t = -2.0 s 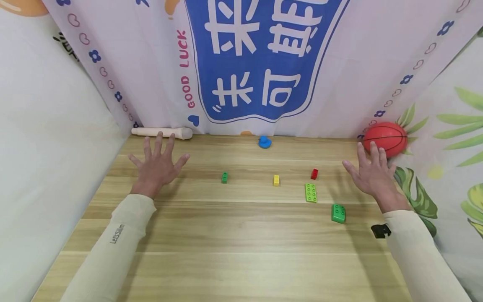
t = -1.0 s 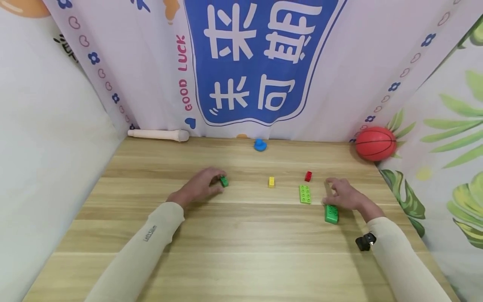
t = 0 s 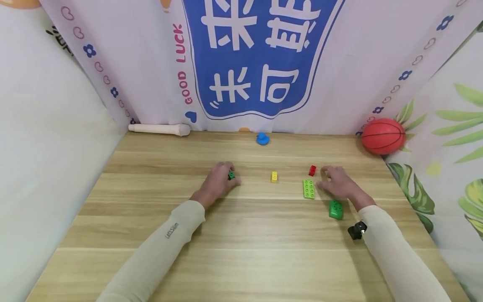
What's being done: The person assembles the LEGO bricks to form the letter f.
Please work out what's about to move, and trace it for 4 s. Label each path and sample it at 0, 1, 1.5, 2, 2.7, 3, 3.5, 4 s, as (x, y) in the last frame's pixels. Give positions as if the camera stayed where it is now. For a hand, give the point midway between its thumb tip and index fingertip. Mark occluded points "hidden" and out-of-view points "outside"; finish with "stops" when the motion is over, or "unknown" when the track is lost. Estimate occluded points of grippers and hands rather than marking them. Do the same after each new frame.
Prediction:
small red LEGO brick: (312, 170) (306, 170) (300, 166) (248, 166) (239, 173) (235, 171) stops
right hand: (311, 174) (298, 171) (290, 168) (240, 167) (231, 175) (227, 172) stops

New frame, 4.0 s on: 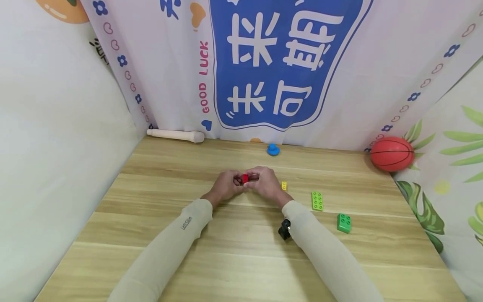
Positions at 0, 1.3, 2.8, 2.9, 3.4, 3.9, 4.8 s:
flat lime green LEGO plate: (317, 200) (317, 200) (317, 200) (316, 199) (313, 196) (308, 187) (250, 176)
right hand: (237, 180) (238, 179) (305, 192) (309, 197) (307, 199) (301, 190) (243, 177)

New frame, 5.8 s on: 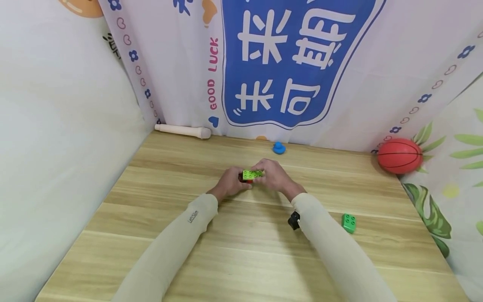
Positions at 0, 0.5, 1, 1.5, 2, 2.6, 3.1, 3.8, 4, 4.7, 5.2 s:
right hand: (245, 175) (245, 176) (246, 175) (246, 175) (246, 176) (246, 176) (247, 175) (249, 174) (266, 169) (281, 186) (281, 185)

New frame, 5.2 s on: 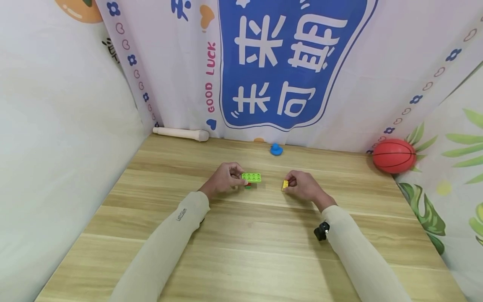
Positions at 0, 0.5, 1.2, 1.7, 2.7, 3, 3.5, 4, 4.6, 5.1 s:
small yellow LEGO brick: (285, 184) (264, 169) (249, 173) stops
large green LEGO brick: (345, 222) (345, 222) (345, 222) (345, 222) (345, 222) (345, 222) (345, 222) (334, 212) (286, 175) (257, 167)
right hand: (278, 185) (256, 169) (242, 175) (241, 176) (254, 174) (302, 183) (338, 216) (329, 212) (279, 176) (249, 167)

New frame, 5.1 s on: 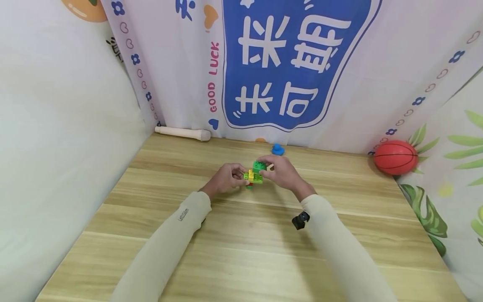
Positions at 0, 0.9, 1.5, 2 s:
left hand: (242, 178) (242, 178) (242, 178) (247, 186)
right hand: (251, 167) (247, 172) (253, 177) (258, 186)

